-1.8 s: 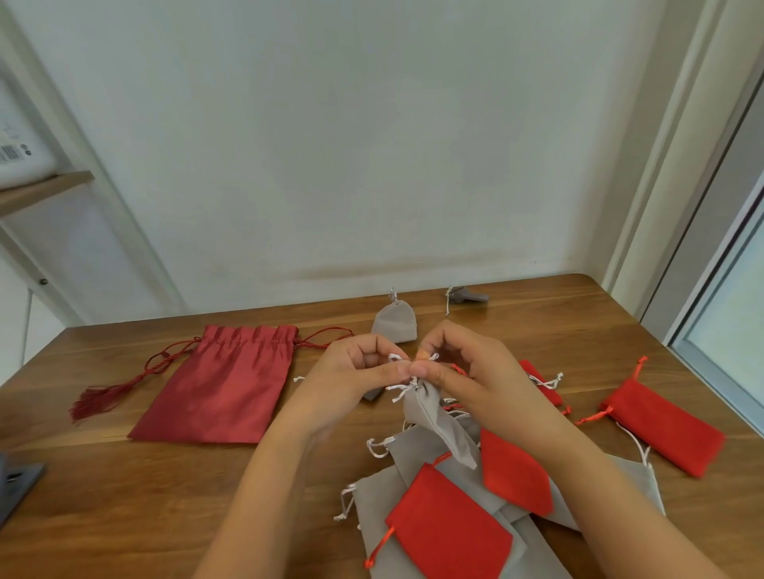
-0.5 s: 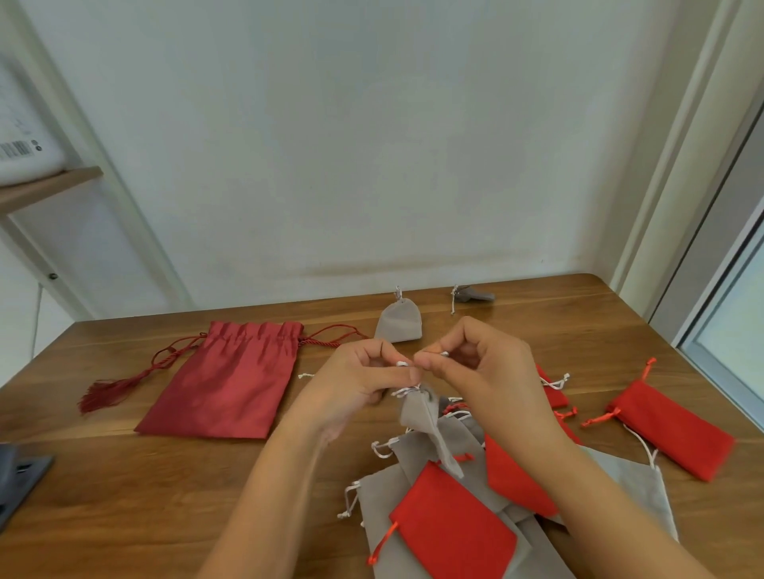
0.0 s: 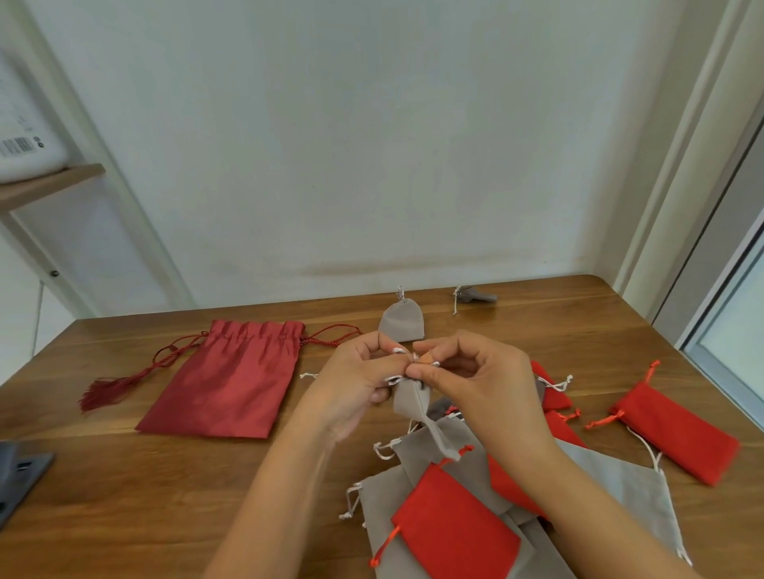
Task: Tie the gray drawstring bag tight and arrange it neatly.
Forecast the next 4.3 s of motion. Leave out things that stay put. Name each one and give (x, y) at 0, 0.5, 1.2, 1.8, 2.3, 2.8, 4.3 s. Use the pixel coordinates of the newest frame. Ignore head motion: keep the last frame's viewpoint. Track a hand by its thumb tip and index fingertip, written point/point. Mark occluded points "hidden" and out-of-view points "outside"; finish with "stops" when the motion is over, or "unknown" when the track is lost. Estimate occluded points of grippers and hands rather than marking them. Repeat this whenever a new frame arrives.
light gray drawstring bag: (418, 408) (425, 401) (426, 406) (435, 420) (432, 424) (429, 430) (433, 418)
left hand: (415, 364)/(402, 361) (405, 353)/(401, 356) (422, 372)/(398, 363) (420, 363)/(423, 341) (427, 367)/(440, 357) (422, 383)/(429, 383) (436, 370)/(434, 370)
right hand: (410, 373)/(427, 367) (414, 365)/(422, 359) (435, 350)/(433, 363) (428, 363)/(444, 354) (437, 376)/(456, 360) (436, 385)/(457, 371) (456, 382)/(477, 351)

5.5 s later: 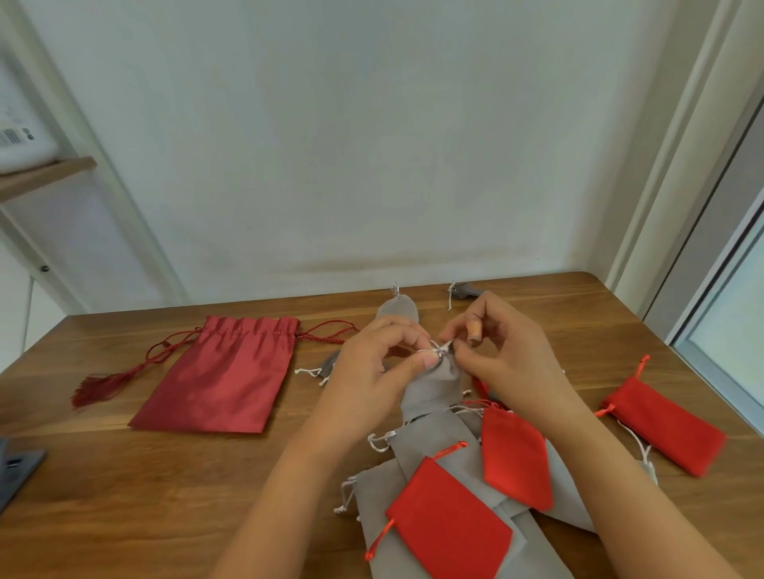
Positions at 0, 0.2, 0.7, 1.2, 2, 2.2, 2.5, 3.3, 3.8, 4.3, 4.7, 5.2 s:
light gray drawstring bag: (433, 386) (437, 352) (521, 262) (507, 290) (502, 292) (500, 290) (493, 251) (411, 309) stops
light gray drawstring bag: (427, 439) (427, 439) (427, 439) (427, 439) (427, 439) (427, 439) (427, 439) (427, 439) (433, 437) (449, 387) (431, 354) (410, 339)
tied light gray drawstring bag: (398, 308) (398, 308) (398, 308) (398, 308) (399, 311) (409, 294) (414, 287) (398, 285) stops
pair of flat dark gray pouches: (331, 364) (331, 364) (331, 364) (331, 364) (331, 364) (331, 364) (331, 364) (331, 364) (331, 391) (280, 411) stops
left hand: (434, 355)/(433, 360) (416, 320)/(410, 322) (461, 291)/(458, 273) (479, 300)/(480, 296) (403, 323)/(412, 307) (411, 326)/(419, 301) (424, 315)/(425, 294) (393, 306)/(381, 294) (351, 381)/(359, 366) (422, 359)/(421, 378) (384, 301)/(402, 319) (374, 311)/(383, 299)
right hand: (456, 346)/(475, 339) (436, 363)/(436, 323) (524, 268)/(529, 265) (518, 282)/(521, 294) (503, 287)/(528, 281) (518, 286)/(524, 282) (509, 247)/(513, 244) (423, 300)/(440, 294) (438, 449)/(409, 417) (435, 362)/(438, 361) (464, 304)/(461, 335) (425, 365)/(421, 349)

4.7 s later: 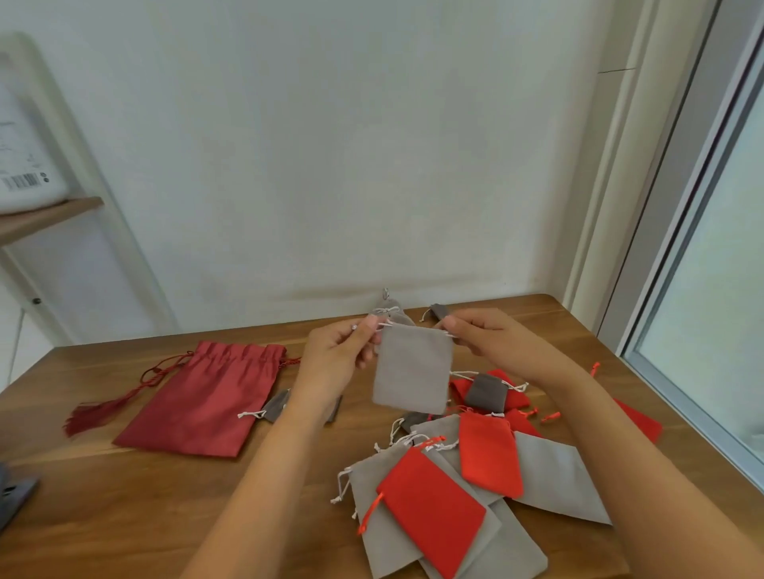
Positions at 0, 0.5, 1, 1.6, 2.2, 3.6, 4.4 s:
light gray drawstring bag: (413, 368) (394, 356) (416, 376) (398, 378) (426, 405) (403, 364) (405, 401)
left hand: (371, 319)/(387, 334) (363, 327)/(370, 317) (350, 324)/(373, 327) (316, 323)/(348, 328) (396, 359)/(408, 358) (393, 366)/(398, 354) (404, 377)/(404, 375)
right hand: (439, 319)/(439, 347) (408, 375)/(405, 360) (433, 328)/(466, 359) (429, 352)/(447, 370) (435, 328)/(419, 362) (413, 372)/(412, 373) (404, 391)/(431, 377)

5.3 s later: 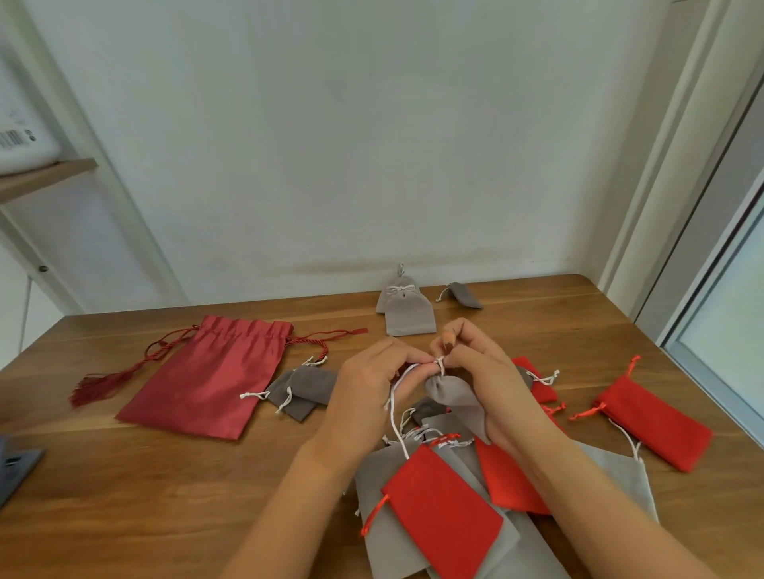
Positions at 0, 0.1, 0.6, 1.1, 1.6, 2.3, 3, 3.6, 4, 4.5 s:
light gray drawstring bag: (457, 402) (460, 405) (446, 380) (440, 385) (444, 384) (434, 371) (423, 369) (410, 377) (460, 419) (418, 364)
left hand: (435, 363)/(436, 358) (436, 363)/(436, 361) (432, 364)/(425, 372) (410, 325)/(430, 345) (446, 374)/(426, 386) (401, 338)/(379, 371) (382, 321)/(378, 353) (396, 348)/(407, 350) (445, 385)/(447, 394) (410, 342)/(416, 368)
right hand: (438, 363)/(445, 348) (436, 361)/(438, 349) (447, 340)/(434, 342) (431, 349)/(436, 348) (437, 351)/(445, 349) (435, 345)/(471, 371) (428, 353)/(472, 377) (420, 360)/(416, 375) (424, 353)/(422, 366) (419, 372)/(410, 349)

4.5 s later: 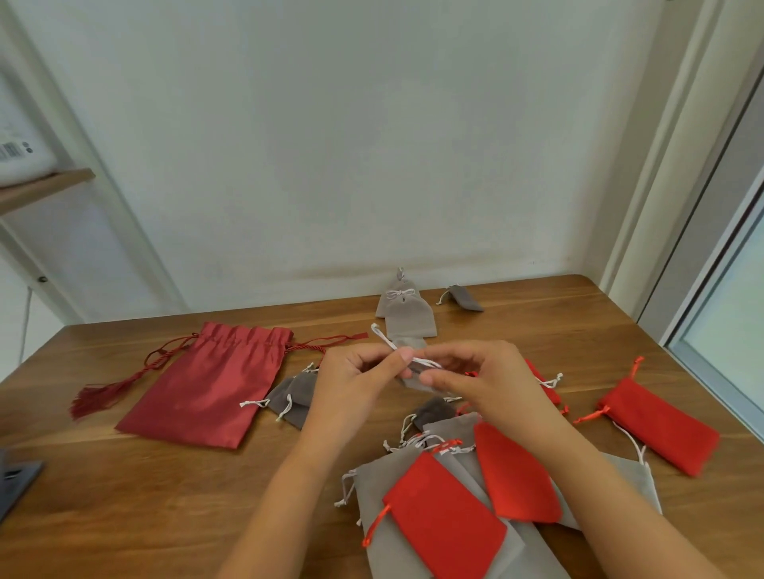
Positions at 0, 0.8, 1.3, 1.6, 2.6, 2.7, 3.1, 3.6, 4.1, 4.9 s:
light gray drawstring bag: (418, 370) (421, 358) (453, 363) (454, 368) (439, 402) (439, 399) (439, 406) (447, 400) (455, 378) (462, 389)
left hand: (409, 348)/(415, 375) (405, 367)/(403, 356) (417, 374)/(390, 370) (418, 374)/(395, 379) (412, 359)/(413, 353) (413, 358)/(412, 353) (410, 362)/(411, 349) (410, 365)/(415, 368) (413, 357)/(414, 361) (412, 352)/(414, 357)
right hand: (419, 378)/(409, 355) (433, 367)/(427, 394) (470, 325)/(459, 326) (425, 364)/(416, 355) (424, 351)/(428, 371) (426, 358)/(431, 357) (424, 370)/(460, 360) (457, 377)/(474, 367) (447, 352)/(458, 345) (449, 369)/(470, 354)

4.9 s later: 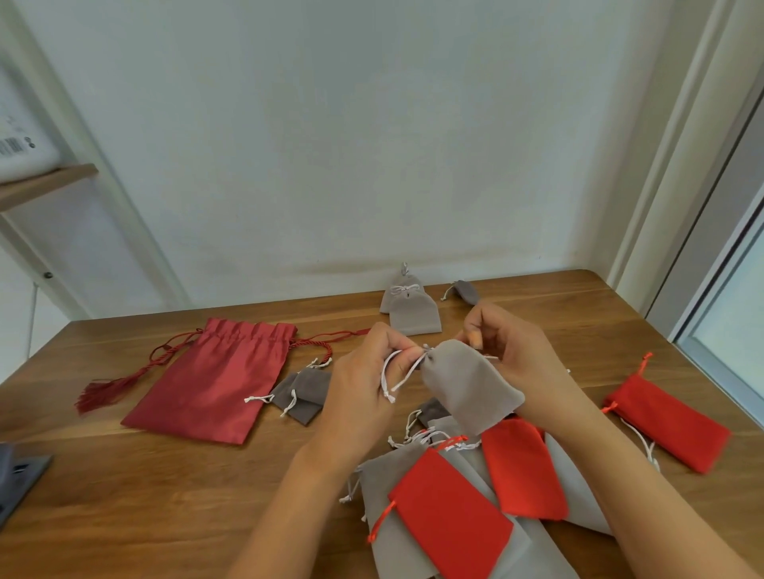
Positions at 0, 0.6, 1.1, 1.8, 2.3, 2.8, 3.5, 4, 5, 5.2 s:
light gray drawstring bag: (468, 386) (442, 400) (459, 432) (469, 458) (438, 398) (444, 388) (418, 345) (432, 336) (449, 437) (453, 428)
left hand: (417, 348)/(419, 353) (411, 342)/(416, 358) (418, 391)/(426, 404) (451, 419)/(454, 418) (419, 360)/(410, 396) (411, 359)/(419, 355) (417, 368)/(423, 365) (431, 378)/(420, 369) (428, 376)/(441, 371) (426, 375)/(433, 368)
right hand: (454, 365)/(476, 350) (428, 363)/(421, 353) (422, 383)/(412, 368) (430, 407)/(412, 374) (425, 377)/(431, 365) (428, 368)/(434, 356) (424, 373)/(437, 363) (424, 367)/(439, 363) (425, 382)/(445, 368) (433, 375)/(457, 356)

